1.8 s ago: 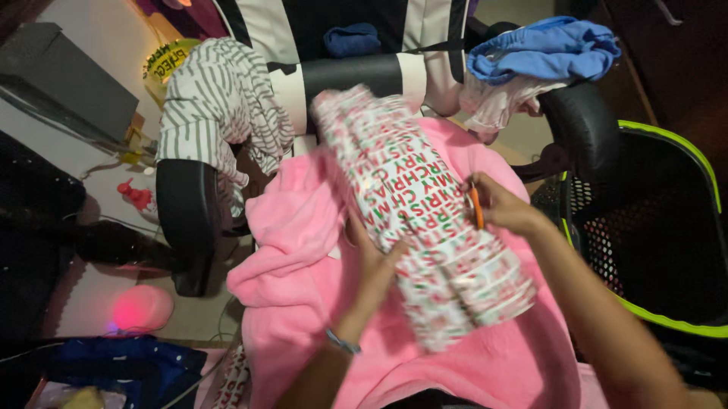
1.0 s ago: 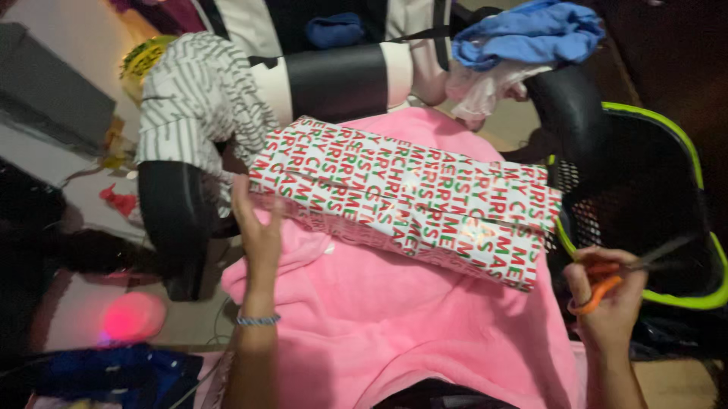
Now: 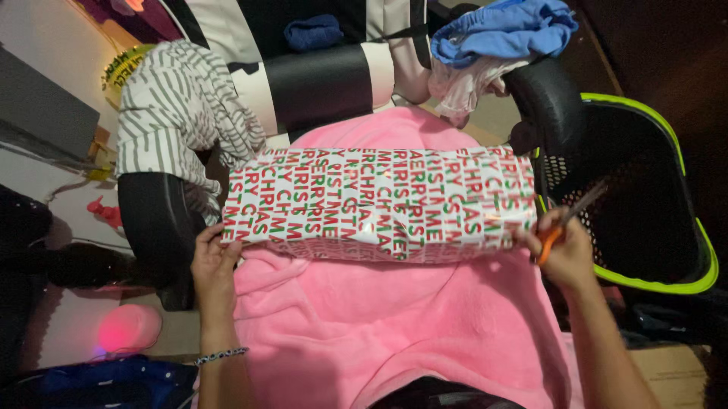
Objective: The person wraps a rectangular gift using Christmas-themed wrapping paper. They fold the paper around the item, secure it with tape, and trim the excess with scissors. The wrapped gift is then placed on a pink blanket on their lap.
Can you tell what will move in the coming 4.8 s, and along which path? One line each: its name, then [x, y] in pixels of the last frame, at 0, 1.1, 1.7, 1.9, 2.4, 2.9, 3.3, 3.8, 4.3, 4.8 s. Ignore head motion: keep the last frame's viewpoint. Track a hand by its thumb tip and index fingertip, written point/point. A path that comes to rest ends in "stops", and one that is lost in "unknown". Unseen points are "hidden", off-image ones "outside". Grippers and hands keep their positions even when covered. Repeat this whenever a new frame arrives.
gift in Christmas wrapping paper: [380, 203] [384, 229] [370, 211] [368, 216] [373, 211] [367, 204] [376, 188] [374, 191] [380, 207] [386, 208]
orange-handled scissors: [563, 222] [579, 238] [566, 124] [561, 133] [592, 197] [548, 286] [547, 280] [562, 262] [553, 281] [523, 344]
left hand: [238, 243]/[223, 226] [250, 274]/[228, 247] [215, 268]/[206, 260] [227, 285]/[197, 272] [395, 249]/[411, 231] [370, 248]/[382, 230] [379, 240]/[361, 211] [383, 240]/[378, 219] [394, 254]/[409, 241] [525, 330]/[526, 285]
right hand: [520, 235]/[543, 230] [535, 245]/[558, 241] [508, 159]/[541, 143] [509, 170]/[539, 152] [552, 204]/[573, 198] [524, 284]/[548, 278] [524, 279]/[546, 275] [530, 250]/[550, 239] [527, 272]/[545, 266] [497, 346]/[507, 320]

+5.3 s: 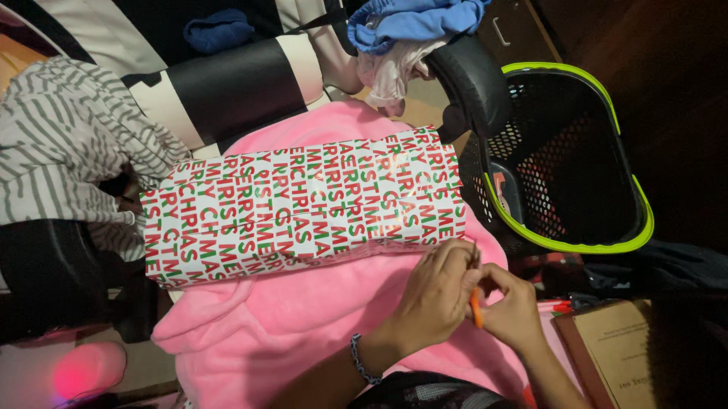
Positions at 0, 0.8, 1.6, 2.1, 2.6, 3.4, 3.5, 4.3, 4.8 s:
gift in Christmas wrapping paper: [305, 209] [308, 212] [306, 211] [308, 215] [303, 213] [288, 208] stops
orange-handled scissors: [474, 290] [471, 273] [486, 189] [502, 203] [535, 218] [513, 258] [499, 257] [482, 242] [480, 242]
left hand: [478, 272]/[475, 262] [416, 195]/[416, 190] [407, 195]/[409, 194] [402, 228]/[377, 182] [392, 255]/[391, 227] [368, 248]/[377, 236] [365, 246]/[374, 235] [367, 247]/[371, 239] [366, 246]/[370, 240]
right hand: [461, 300]/[472, 283] [472, 312]/[446, 275] [459, 201]/[480, 186] [478, 218]/[485, 209] [501, 235]/[513, 219] [525, 286]/[519, 265] [515, 283]/[512, 262] [498, 266]/[503, 244] [498, 264]/[502, 241]

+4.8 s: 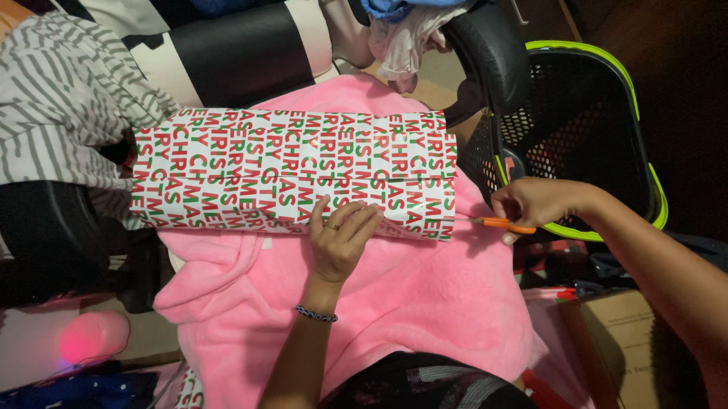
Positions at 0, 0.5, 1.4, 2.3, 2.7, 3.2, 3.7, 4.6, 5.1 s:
orange-handled scissors: [489, 222] [480, 218] [463, 254] [442, 266] [451, 254] [440, 263] [442, 256] [434, 233] [436, 222]
left hand: [375, 219]/[379, 213] [374, 220]/[380, 214] [376, 221]/[380, 215] [391, 221]/[385, 212] [398, 221]/[396, 207] [468, 183]/[465, 178] [449, 188]/[459, 189] [478, 176]/[493, 170] [421, 187]/[413, 148]
right hand: [507, 245]/[513, 222] [506, 232]/[506, 217] [461, 282]/[462, 271] [443, 280]/[432, 288] [449, 269]/[442, 277] [434, 278]/[434, 280] [429, 272]/[444, 269] [424, 250]/[429, 258] [429, 237]/[428, 246]

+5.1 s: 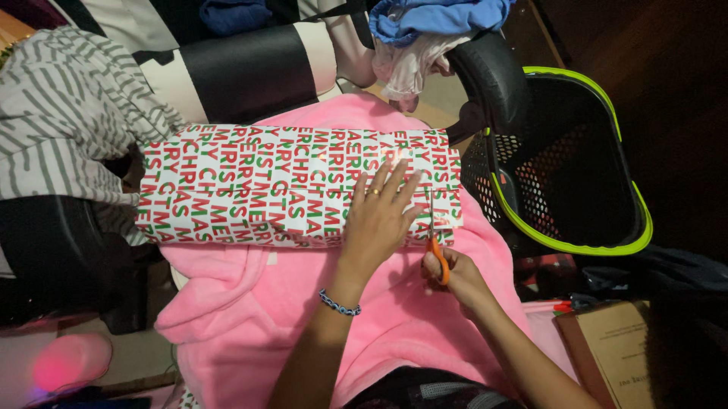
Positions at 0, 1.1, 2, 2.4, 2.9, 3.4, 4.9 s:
orange-handled scissors: [435, 241] [436, 226] [434, 203] [433, 196] [430, 192] [430, 195] [431, 178]
left hand: [423, 207]/[415, 170] [430, 222]/[418, 182] [431, 230]/[418, 187] [431, 230]/[417, 186] [431, 231]/[415, 188] stops
right hand: [428, 255]/[426, 264] [431, 237]/[431, 254] [431, 211]/[426, 235] [436, 198]/[422, 222] [426, 196]/[428, 227] [427, 200]/[426, 229] [423, 187]/[426, 202]

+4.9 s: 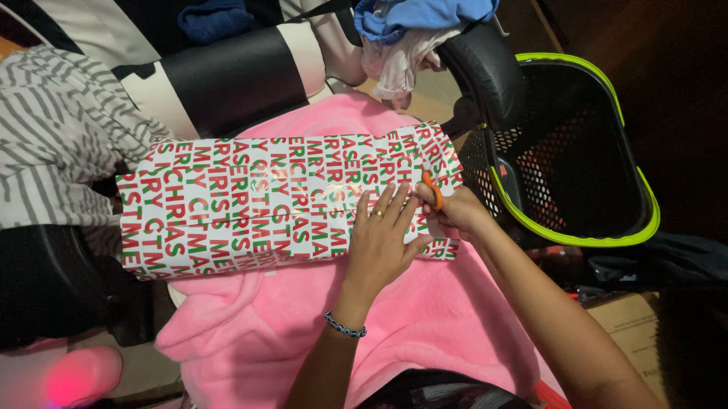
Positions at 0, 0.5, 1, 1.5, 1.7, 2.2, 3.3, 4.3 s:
gift in Christmas wrapping paper: [288, 202] [287, 201] [291, 202] [291, 202] [293, 201] [295, 196] [295, 192] [298, 188]
orange-handled scissors: [428, 177] [428, 167] [434, 171] [487, 250] [506, 240] [562, 210] [506, 239] [401, 289]
left hand: [433, 237]/[411, 195] [433, 237]/[414, 194] [423, 239]/[408, 191] [412, 248]/[419, 222] [420, 233]/[434, 218] [313, 268]/[297, 248] [291, 220]/[286, 220] [308, 138]/[303, 117]
right hand: [420, 187]/[425, 201] [424, 167]/[426, 191] [434, 183]/[434, 204] [481, 286]/[497, 257] [529, 265]/[542, 228] [538, 252]/[530, 208] [507, 285]/[472, 245] [398, 320]/[379, 266]

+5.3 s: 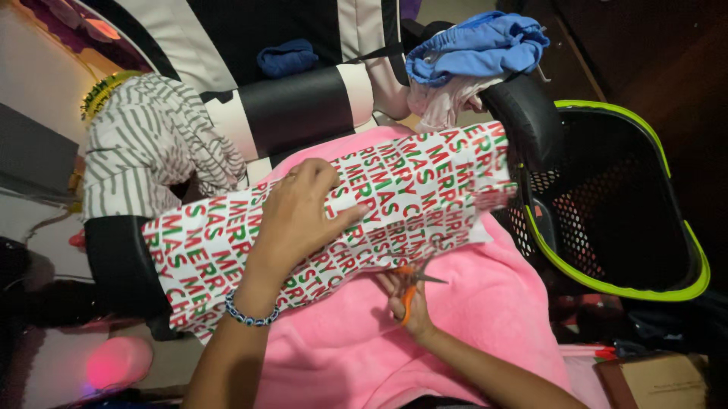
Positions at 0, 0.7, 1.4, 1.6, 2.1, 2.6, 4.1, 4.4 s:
gift in Christmas wrapping paper: [332, 224] [338, 274] [339, 275] [327, 273] [319, 271] [317, 277] [319, 284] [321, 285]
orange-handled scissors: [411, 281] [513, 308] [508, 286] [507, 287] [506, 291] [504, 277] [504, 262] [505, 261]
left hand: [363, 212]/[332, 185] [393, 262]/[359, 231] [433, 229]/[436, 196] [483, 192]/[498, 190] [501, 206]/[496, 209] [509, 203]/[501, 206] [518, 218]/[514, 220] [516, 226]/[513, 227]
right hand: [389, 304]/[402, 264] [512, 342]/[509, 327] [510, 305]/[501, 310] [505, 307]/[505, 316] [508, 315]/[505, 322] [507, 296]/[504, 308] [503, 276]/[500, 293] [501, 271]/[500, 289]

